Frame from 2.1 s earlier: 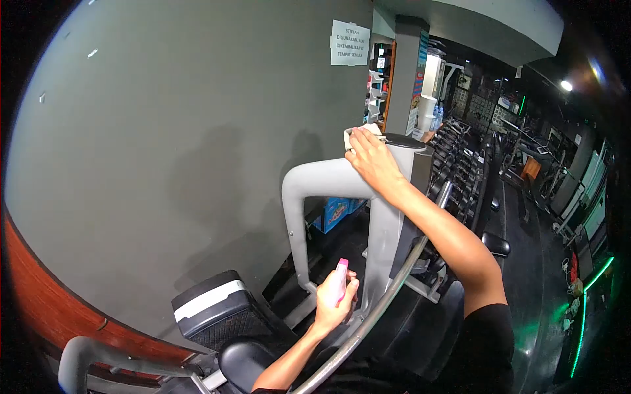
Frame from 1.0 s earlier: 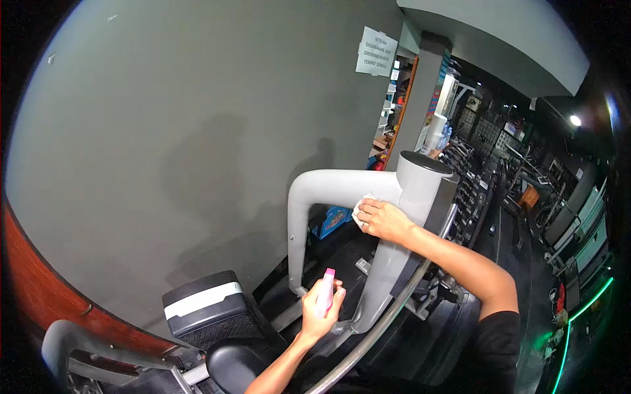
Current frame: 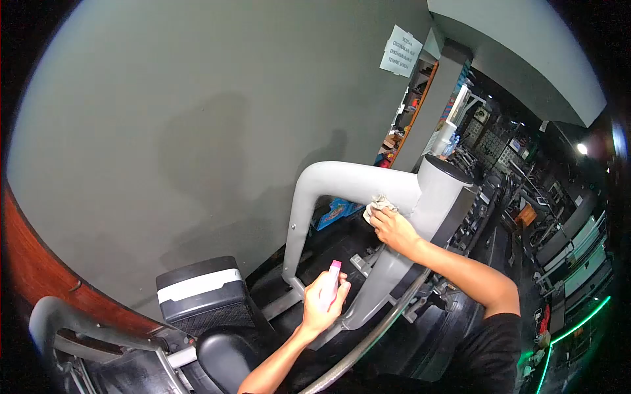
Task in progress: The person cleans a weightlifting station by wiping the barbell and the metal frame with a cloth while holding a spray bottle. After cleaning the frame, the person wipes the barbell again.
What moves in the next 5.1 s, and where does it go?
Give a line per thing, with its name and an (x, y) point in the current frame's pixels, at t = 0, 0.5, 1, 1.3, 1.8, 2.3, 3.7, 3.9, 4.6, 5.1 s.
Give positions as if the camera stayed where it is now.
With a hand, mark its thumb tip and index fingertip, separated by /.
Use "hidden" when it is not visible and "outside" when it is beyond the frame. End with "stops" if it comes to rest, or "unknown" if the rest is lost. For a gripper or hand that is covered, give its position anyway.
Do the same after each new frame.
off-white cleaning cloth: (378, 208) (381, 210) (387, 164) (374, 172) (363, 161) (314, 162) (397, 181) (375, 177) (309, 176) (300, 195)
clear spray bottle with pink nozzle: (330, 287) (325, 284) (320, 283) (316, 280) (319, 267) (298, 254) (317, 280) (315, 279) (288, 269) (279, 265)
left hand: (347, 282)/(343, 275) (344, 279)/(340, 272) (339, 277)/(336, 271) (334, 275)/(331, 269) (336, 261)/(332, 255) (315, 248)/(309, 242) (337, 272)/(335, 264) (335, 272)/(332, 263) (306, 262)/(302, 256) (297, 259)/(292, 253)
right hand: (381, 230)/(374, 219) (382, 236)/(381, 231) (375, 180)/(371, 170) (368, 191)/(363, 182) (339, 166)/(337, 157) (295, 175)/(296, 167) (384, 205)/(382, 192) (368, 202)/(365, 189) (303, 192)/(302, 182) (296, 212)/(295, 205)

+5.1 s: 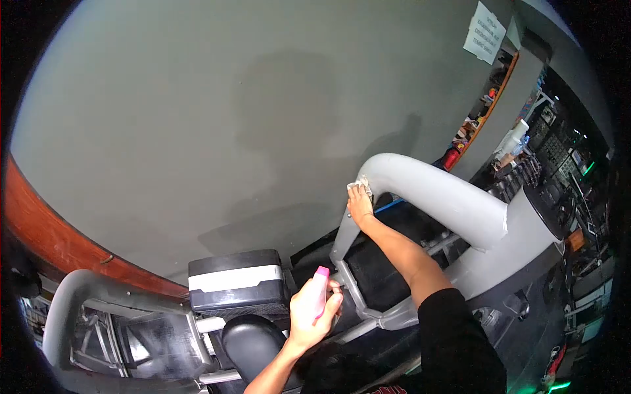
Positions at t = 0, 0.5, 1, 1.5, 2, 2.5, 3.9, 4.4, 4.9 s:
off-white cleaning cloth: (360, 185) (393, 181) (465, 239) (460, 233) (433, 212) (386, 184) (395, 202) (438, 235) (491, 321)
clear spray bottle with pink nozzle: (317, 295) (338, 311) (377, 337) (366, 329) (363, 325) (336, 305) (323, 311) (342, 332) (383, 334)
left hand: (341, 292)/(337, 283) (362, 310)/(360, 300) (403, 339)/(404, 327) (392, 331)/(394, 317) (390, 326)/(390, 314) (359, 305)/(356, 295) (348, 310)/(346, 299) (373, 331)/(371, 318) (404, 338)/(407, 324)
right hand: (353, 204)/(353, 195) (382, 203)/(382, 188) (453, 268)/(453, 252) (447, 261)/(447, 244) (422, 236)/(421, 214) (381, 204)/(380, 193) (415, 206)/(403, 189) (456, 238)/(453, 217) (511, 327)/(509, 304)

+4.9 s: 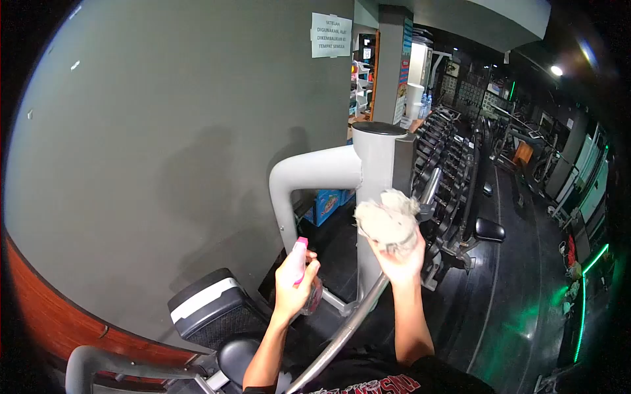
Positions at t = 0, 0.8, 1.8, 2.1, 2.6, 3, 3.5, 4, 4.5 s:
off-white cleaning cloth: (387, 221) (411, 259) (315, 180) (347, 205) (356, 172) (375, 250) (385, 154) (372, 249) (392, 258)
clear spray bottle with pink nozzle: (298, 264) (330, 278) (308, 265) (310, 268) (325, 270) (334, 279) (329, 290) (320, 301) (363, 330)
left hand: (315, 261)/(313, 251) (343, 275)/(340, 276) (326, 261)/(324, 255) (329, 265)/(327, 260) (342, 268)/(338, 263) (353, 278)/(350, 271) (351, 288)/(350, 283) (344, 300)/(343, 294) (382, 328)/(379, 321)
right hand: (412, 217)/(393, 201) (425, 261)/(424, 244) (332, 197)/(322, 189) (349, 228)/(350, 220) (369, 196)/(354, 188) (384, 257)/(368, 256) (380, 183)/(372, 170) (384, 262)/(372, 252) (392, 270)/(390, 256)

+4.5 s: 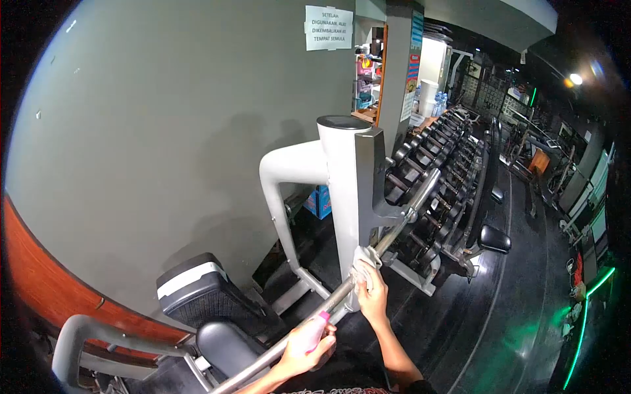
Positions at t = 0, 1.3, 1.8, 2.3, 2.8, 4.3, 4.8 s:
off-white cleaning cloth: (365, 262) (408, 312) (336, 285) (336, 269) (322, 229) (343, 278) (371, 281)
clear spray bottle with pink nozzle: (314, 333) (352, 320) (349, 336) (333, 345) (328, 349) (346, 338) (341, 344)
left hand: (334, 335)/(333, 327) (360, 310)/(357, 308) (355, 325)/(350, 322) (341, 340)/(339, 338) (338, 346)/(336, 344) (357, 336)/(355, 333) (353, 339)/(351, 335)
right hand: (363, 275)/(363, 260) (414, 305)/(410, 295) (350, 296)/(340, 291) (332, 279)/(333, 270) (320, 244)/(318, 235) (353, 288)/(344, 279) (366, 285)/(374, 274)

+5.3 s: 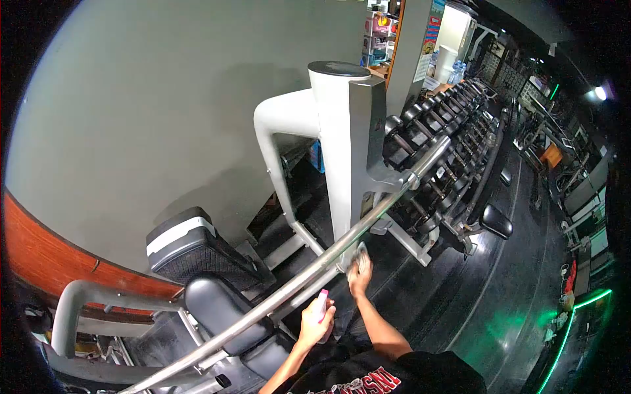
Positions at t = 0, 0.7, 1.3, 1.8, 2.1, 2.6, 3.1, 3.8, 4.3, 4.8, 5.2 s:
off-white cleaning cloth: (357, 256) (351, 259) (339, 268) (324, 202) (335, 238) (329, 239) (341, 257) (360, 287) (385, 265) (414, 224) (422, 204)
clear spray bottle with pink nozzle: (320, 308) (317, 311) (306, 323) (309, 322) (301, 328) (304, 326) (326, 320) (322, 333) (348, 334) (382, 279) (413, 235)
left hand: (334, 304)/(332, 300) (331, 308)/(328, 300) (318, 318)/(315, 314) (319, 317)/(316, 313) (311, 324)/(308, 320) (315, 322)/(311, 318) (337, 317)/(334, 311) (344, 334)/(332, 319) (377, 339)/(355, 314) (396, 265)/(373, 246) (427, 225)/(418, 221)
right hand: (355, 260)/(363, 250) (347, 262)/(349, 250) (338, 264)/(333, 256) (319, 222)/(318, 213) (329, 251)/(329, 244) (334, 253)/(330, 245) (347, 266)/(340, 260) (372, 283)/(366, 273) (402, 260)/(387, 255) (428, 215)/(413, 211) (434, 194)/(418, 191)

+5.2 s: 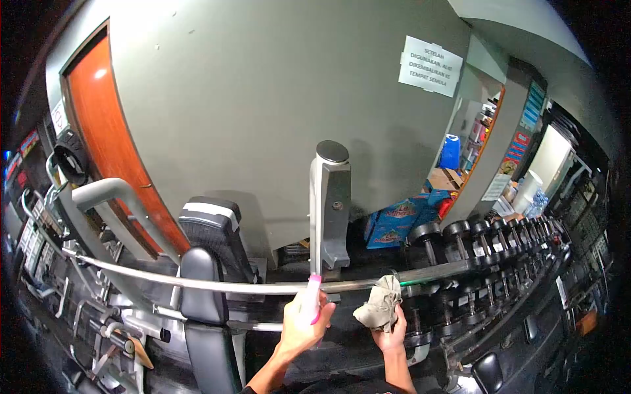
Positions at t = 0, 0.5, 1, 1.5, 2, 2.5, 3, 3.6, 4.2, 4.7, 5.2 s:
off-white cleaning cloth: (381, 303) (381, 284) (338, 187) (365, 209) (315, 220) (354, 235) (336, 248) (366, 230) (358, 219) (328, 134) (322, 146)
clear spray bottle with pink nozzle: (312, 300) (321, 291) (302, 304) (267, 313) (256, 321) (256, 316) (266, 314) (256, 313) (271, 307) (258, 310) (259, 312)
left hand: (330, 303)/(324, 295) (342, 287)/(331, 282) (325, 306)/(317, 297) (286, 313)/(279, 299) (274, 322)/(267, 313) (274, 317)/(269, 310) (285, 317)/(280, 309) (276, 317)/(271, 309) (288, 313)/(284, 305) (277, 315)/(271, 306) (275, 314)/(271, 304)
right hand: (397, 301)/(385, 291) (399, 282)/(385, 270) (343, 218)/(330, 190) (378, 224)/(369, 194) (317, 242)/(310, 233) (363, 243)/(347, 230) (342, 247)/(332, 240) (375, 226)/(366, 215) (377, 218)/(368, 205) (331, 128)/(328, 121) (324, 149)/(329, 134)

